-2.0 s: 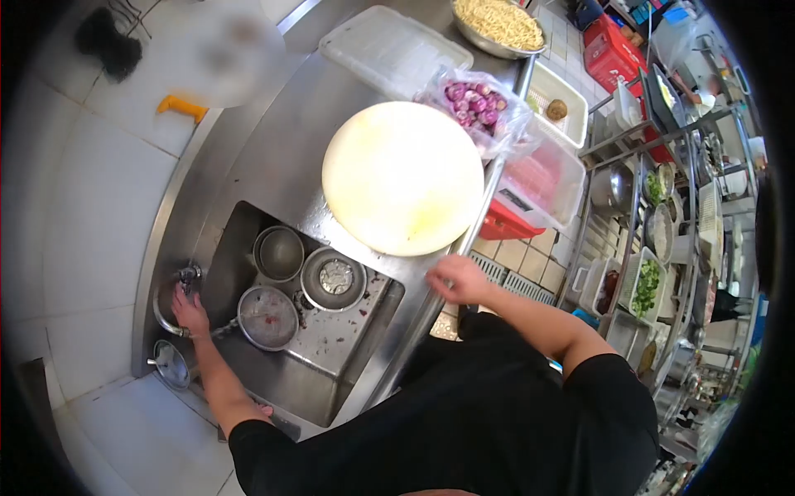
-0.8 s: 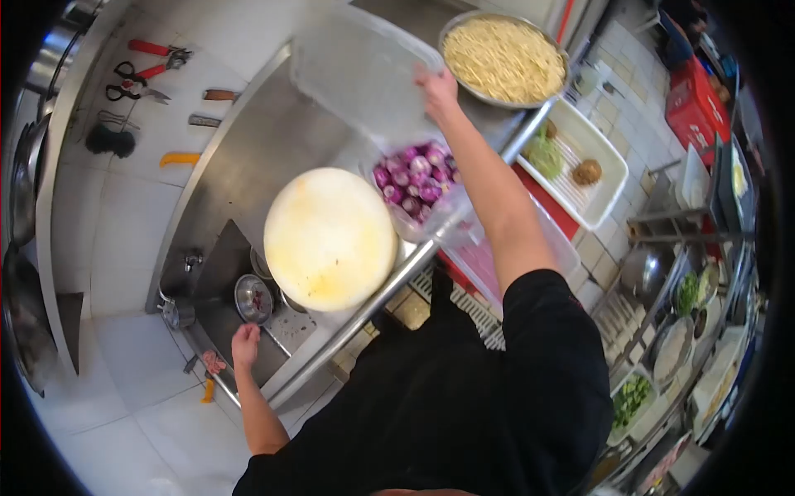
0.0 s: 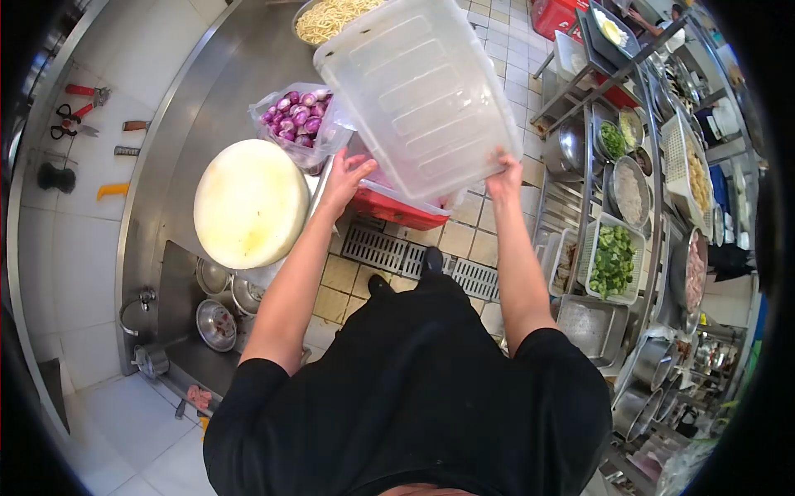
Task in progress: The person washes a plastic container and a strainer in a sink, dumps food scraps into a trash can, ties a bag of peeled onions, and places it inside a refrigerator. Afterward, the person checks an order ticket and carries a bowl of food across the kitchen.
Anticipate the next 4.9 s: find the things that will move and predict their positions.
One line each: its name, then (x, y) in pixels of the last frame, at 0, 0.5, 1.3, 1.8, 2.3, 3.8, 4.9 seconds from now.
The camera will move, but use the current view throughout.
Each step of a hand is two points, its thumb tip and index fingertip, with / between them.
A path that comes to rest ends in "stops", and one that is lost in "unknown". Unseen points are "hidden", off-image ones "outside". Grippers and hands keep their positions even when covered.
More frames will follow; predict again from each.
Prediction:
translucent plastic lid: (420, 99) (376, 160) (333, 369) (306, 403) (291, 409) (490, 148) (492, 146)
translucent plastic container: (404, 192) (445, 149) (485, 263) outside outside (490, 155) (492, 149)
left hand: (369, 162)/(358, 152) (367, 245)/(359, 244) (327, 408)/(324, 413) (303, 431)/(300, 435) (291, 435)/(288, 438) (474, 181)/(467, 189) (461, 133)/(457, 133)
right hand: (499, 158)/(497, 147) (482, 161)/(493, 159) (539, 258)/(543, 261) (572, 420)/(576, 424) (571, 426)/(575, 433) (542, 171)/(523, 176) (532, 165)/(536, 166)

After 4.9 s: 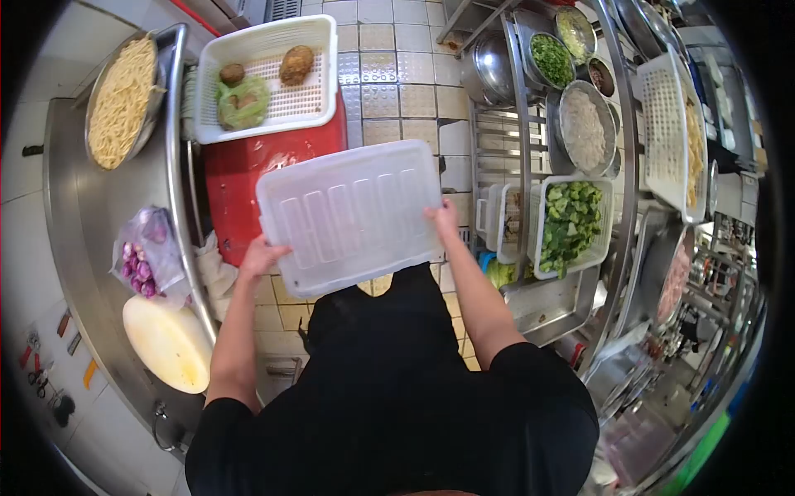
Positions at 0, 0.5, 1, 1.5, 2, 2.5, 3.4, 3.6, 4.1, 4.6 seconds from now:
translucent plastic lid: (352, 216) (438, 135) (478, 129) (526, 142) stops
translucent plastic container: (352, 223) (438, 141) (477, 134) (524, 144) stops
plastic bag of peeled red onions: (145, 258) (145, 258) (145, 258) (145, 258) (152, 243) (126, 270) (127, 288) (138, 281) (143, 278) (145, 281)
left hand: (289, 248)/(289, 239) (403, 133)/(400, 128) (446, 131)/(437, 119) (399, 184)/(398, 190) (102, 296)/(104, 300) (70, 326)/(74, 326) (57, 331)/(52, 324) (99, 335)/(98, 336) (83, 351)/(89, 346) (86, 340)/(86, 332)
right hand: (424, 210)/(433, 201) (490, 128)/(491, 124) (464, 125)/(476, 118) (485, 140)/(493, 137) (324, 242)/(338, 230) (85, 311)/(85, 318) (74, 375)/(71, 369) (84, 371)/(81, 369) (79, 329)/(81, 319) (84, 338)/(88, 334)

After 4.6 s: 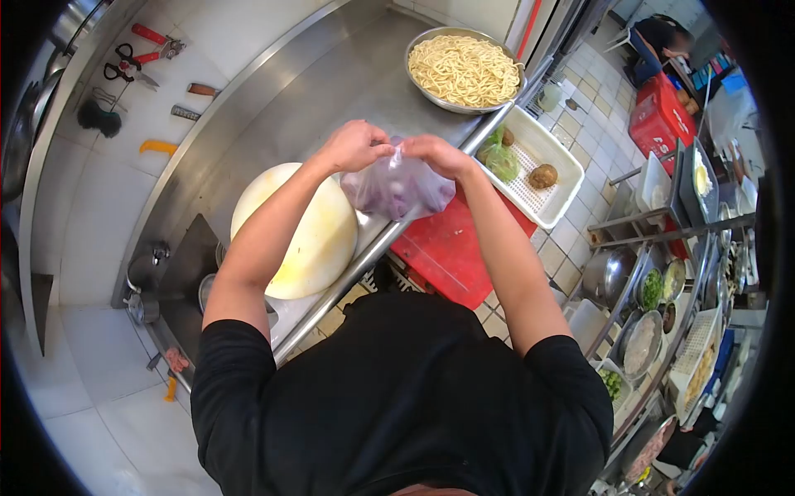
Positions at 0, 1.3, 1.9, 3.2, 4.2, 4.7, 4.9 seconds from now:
plastic bag of peeled red onions: (397, 186) (399, 174) (394, 171) (392, 169) (388, 173) stops
left hand: (392, 151)/(382, 146) (374, 156)/(372, 134) (364, 175)/(361, 130) (375, 152)/(373, 122) (371, 135)/(374, 147) stops
right hand: (404, 150)/(393, 151) (435, 125)/(432, 129) (391, 172)/(414, 129) (394, 144)/(404, 124) (386, 146)/(380, 137) (373, 147)/(382, 144) (384, 143)/(388, 143)

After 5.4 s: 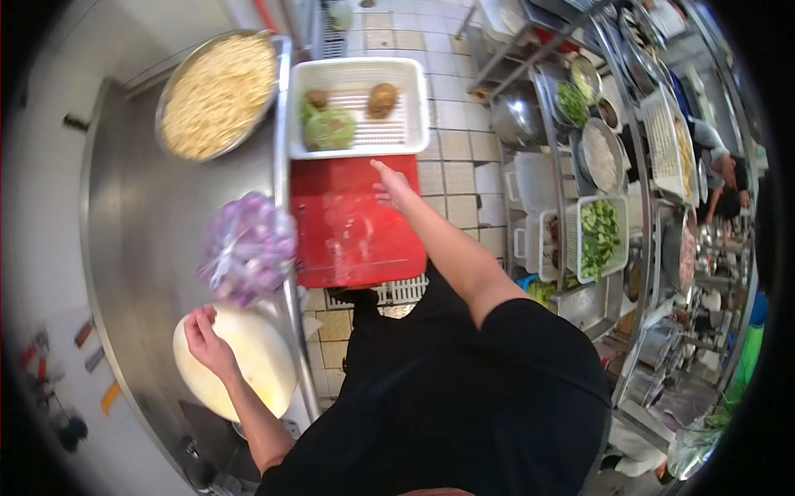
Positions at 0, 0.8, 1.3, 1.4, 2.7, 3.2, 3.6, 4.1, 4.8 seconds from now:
plastic bag of peeled red onions: (248, 249) (248, 249) (248, 249) (248, 249) (282, 214) (287, 219) (402, 99) (427, 23) outside
white plastic basket with potatoes: (359, 107) (474, 134) (513, 149) (518, 145) (547, 136) stops
left hand: (200, 315)/(204, 309) (429, 160)/(424, 160) (486, 158)/(483, 156) (494, 152)/(492, 151) (300, 182)/(280, 176) (293, 164)/(273, 168) outside/(410, 2) outside outside
right hand: (371, 160)/(377, 171) (516, 160)/(510, 160) (535, 179)/(537, 177) (539, 177)/(542, 176) (515, 67)/(515, 70) outside outside outside outside

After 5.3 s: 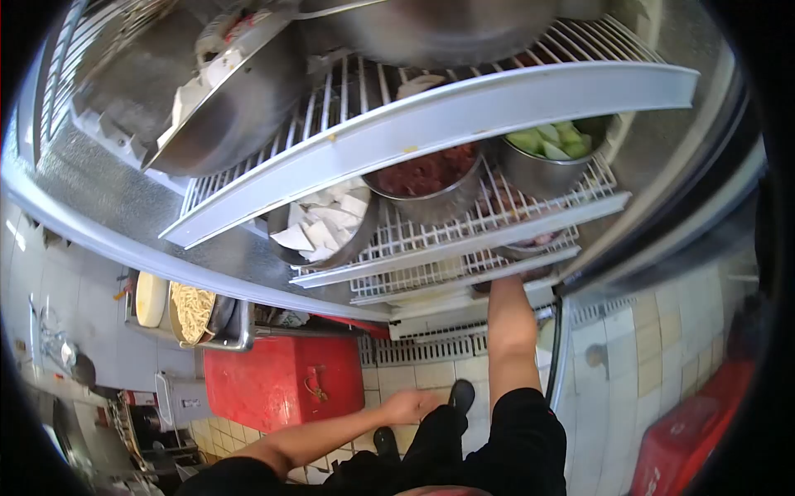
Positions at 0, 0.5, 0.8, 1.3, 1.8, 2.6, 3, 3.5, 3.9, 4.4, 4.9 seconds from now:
glass refrigerator door: (658, 347) (658, 347) (633, 467) outside (289, 423) stops
round metal sink strainer: hidden hidden hidden hidden hidden (180, 275) (180, 275) (179, 275) (180, 273) (177, 278) (122, 319)
left hand: (434, 406)/(439, 398) (286, 480)/(291, 481) (278, 486)/(283, 486) (228, 487)/(232, 487) (229, 488)/(231, 488) (122, 389)/(124, 391) (106, 303)/(106, 304) (112, 298)/(111, 297) (112, 297)/(111, 297) (110, 300)/(109, 300) (120, 351)/(121, 352)
right hand: (531, 223)/(518, 210) (408, 405)/(404, 394) (285, 452)/(292, 444) (229, 477)/(238, 471) (250, 438)/(259, 434) (104, 350)/(106, 348) (133, 293)/(136, 290) (145, 280)/(147, 267) (147, 277)/(149, 267) (143, 276)/(145, 275) (96, 326)/(96, 324)

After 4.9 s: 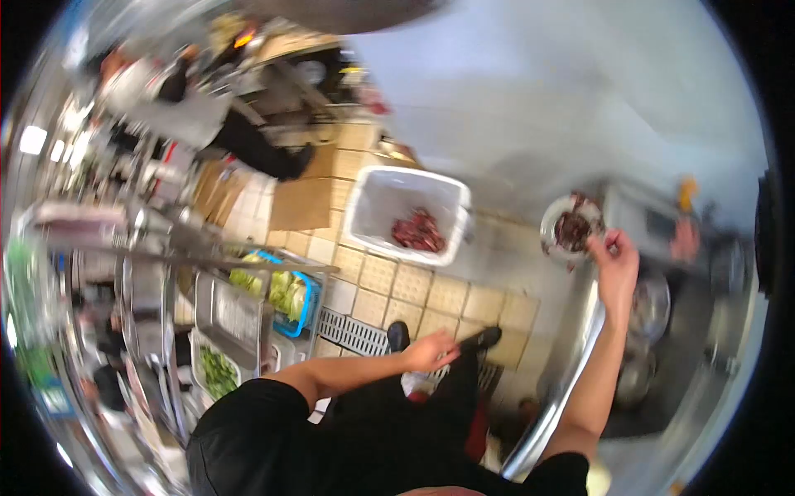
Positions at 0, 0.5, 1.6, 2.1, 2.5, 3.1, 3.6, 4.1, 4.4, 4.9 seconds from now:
round metal sink strainer: (571, 228) (446, 230) (582, 312) (595, 336) hidden hidden hidden hidden hidden hidden
gray trash can with white liner: (407, 216) (407, 216) (407, 216) (407, 216) (497, 466) (282, 375) (224, 460) (200, 495) outside outside
left hand: (453, 357)/(450, 353) (303, 378)/(305, 381) (412, 331)/(407, 334) (396, 343)/(390, 344) (353, 372)/(348, 370) (315, 452)/(320, 452) (260, 468)/(266, 466) outside outside outside
right hand: (594, 241)/(600, 248) (416, 233)/(419, 228) (612, 326)/(609, 329) (620, 314)/(623, 314) (492, 285)/(513, 256) (353, 323)/(356, 314) (262, 354)/(264, 348) (237, 455)/(238, 451) outside outside

